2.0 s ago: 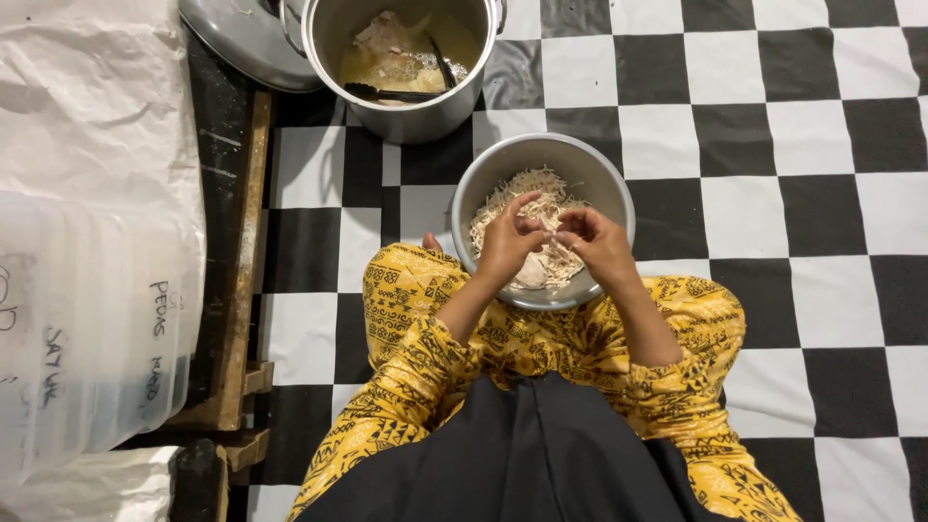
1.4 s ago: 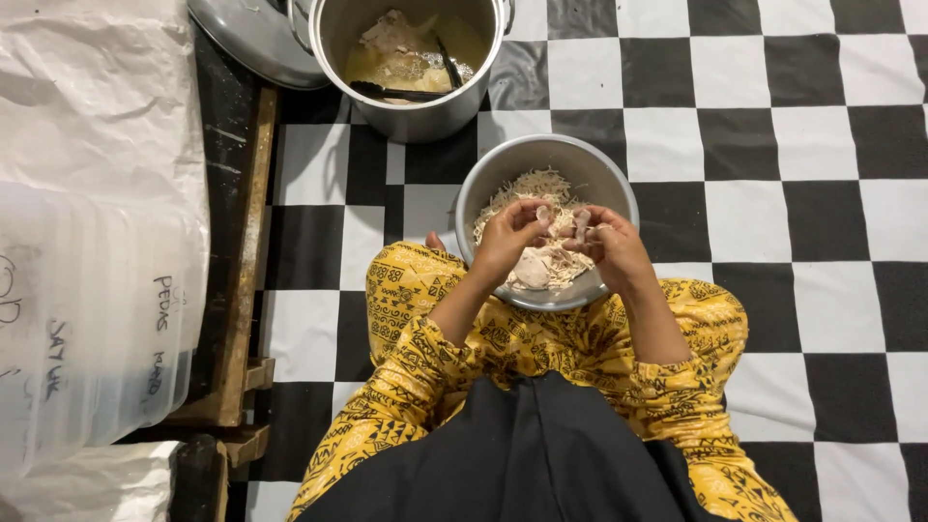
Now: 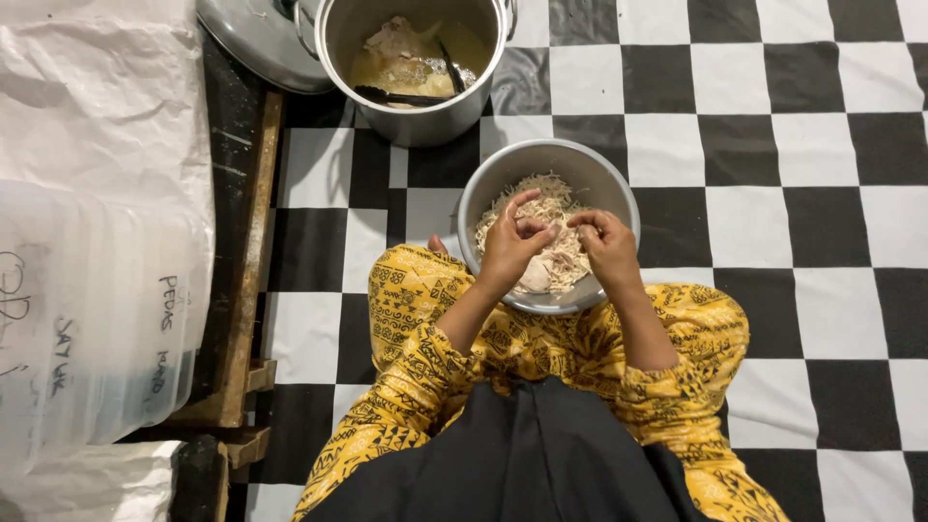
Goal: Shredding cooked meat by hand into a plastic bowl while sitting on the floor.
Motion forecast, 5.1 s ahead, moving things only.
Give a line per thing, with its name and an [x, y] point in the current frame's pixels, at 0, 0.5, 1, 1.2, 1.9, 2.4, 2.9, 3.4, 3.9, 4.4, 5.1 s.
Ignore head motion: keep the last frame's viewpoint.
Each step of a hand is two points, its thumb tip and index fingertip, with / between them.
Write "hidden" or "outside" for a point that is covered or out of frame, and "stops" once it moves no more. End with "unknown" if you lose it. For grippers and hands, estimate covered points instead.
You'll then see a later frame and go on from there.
left hand: [555, 231]/[537, 192] [556, 233]/[538, 190] [551, 234]/[533, 190] [552, 233]/[533, 189] [553, 235]/[537, 193] [549, 236]/[536, 190] [549, 234]/[551, 221] [553, 223]/[553, 222] [552, 226]/[550, 217] [551, 223]/[545, 215] [557, 238]/[552, 232]
right hand: [583, 235]/[571, 228] [583, 231]/[572, 224] [579, 233]/[570, 222] [550, 238]/[559, 224] [574, 235]/[569, 216] [551, 241]/[555, 226] [592, 217]/[578, 211] [598, 216]/[601, 201] [564, 228]/[567, 209] [569, 225]/[572, 212] [560, 243]/[564, 212]

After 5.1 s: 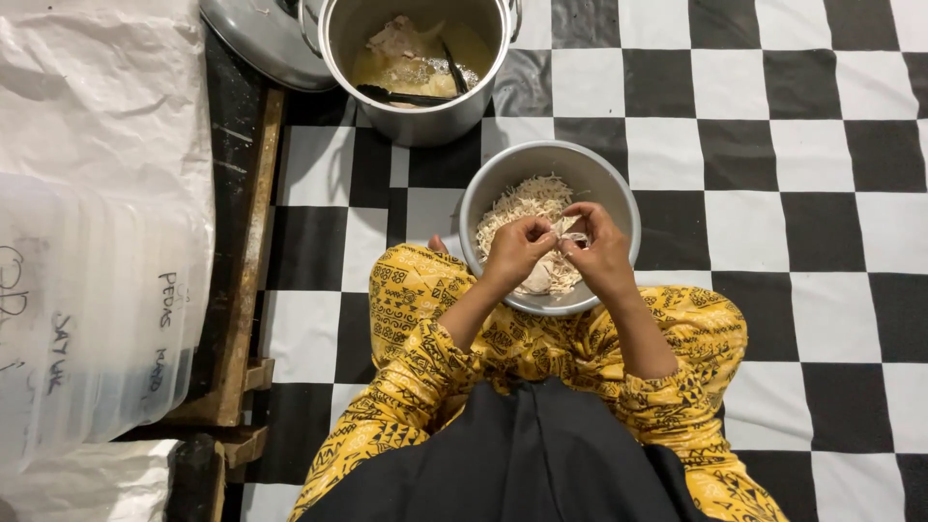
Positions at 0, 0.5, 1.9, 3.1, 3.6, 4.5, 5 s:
handful of cooked chicken meat: [564, 231] [563, 232] [564, 235] [568, 238] [564, 235] [617, 235] [577, 232]
left hand: [559, 240]/[553, 234] [558, 237]/[554, 229] [555, 238]/[551, 228] [557, 241]/[552, 205] [553, 242]/[549, 202] [554, 251]/[551, 242] [562, 229]/[560, 227]
right hand: [562, 245]/[567, 214] [557, 243]/[565, 227] [560, 243]/[560, 227] [587, 237]/[575, 227] [580, 243]/[572, 225] [614, 232]/[613, 220] [580, 236]/[583, 219]

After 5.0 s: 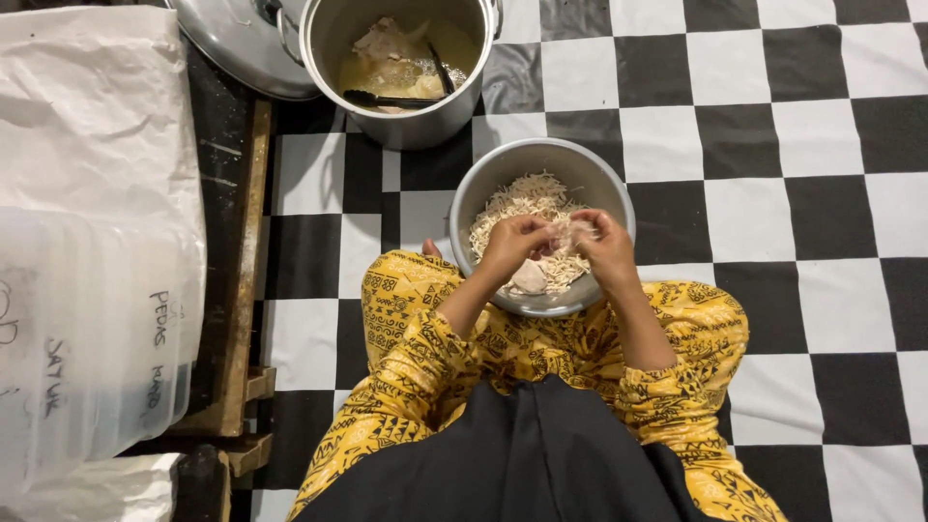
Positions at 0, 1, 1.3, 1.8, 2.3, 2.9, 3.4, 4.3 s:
handful of cooked chicken meat: [568, 232] [565, 228] [572, 230] [574, 228] [564, 232] [564, 226] [552, 225] [544, 221]
left hand: [553, 231]/[552, 228] [553, 234]/[551, 231] [550, 235]/[551, 231] [547, 227]/[543, 225] [558, 244]/[553, 226] [538, 212]/[533, 210] [558, 239]/[549, 219] [554, 235]/[542, 193]
right hand: [572, 237]/[575, 219] [554, 233]/[565, 214] [579, 233]/[576, 214] [582, 232]/[578, 212] [562, 238]/[566, 210] [591, 212]/[589, 204] [557, 240]/[560, 218] [559, 240]/[562, 225]

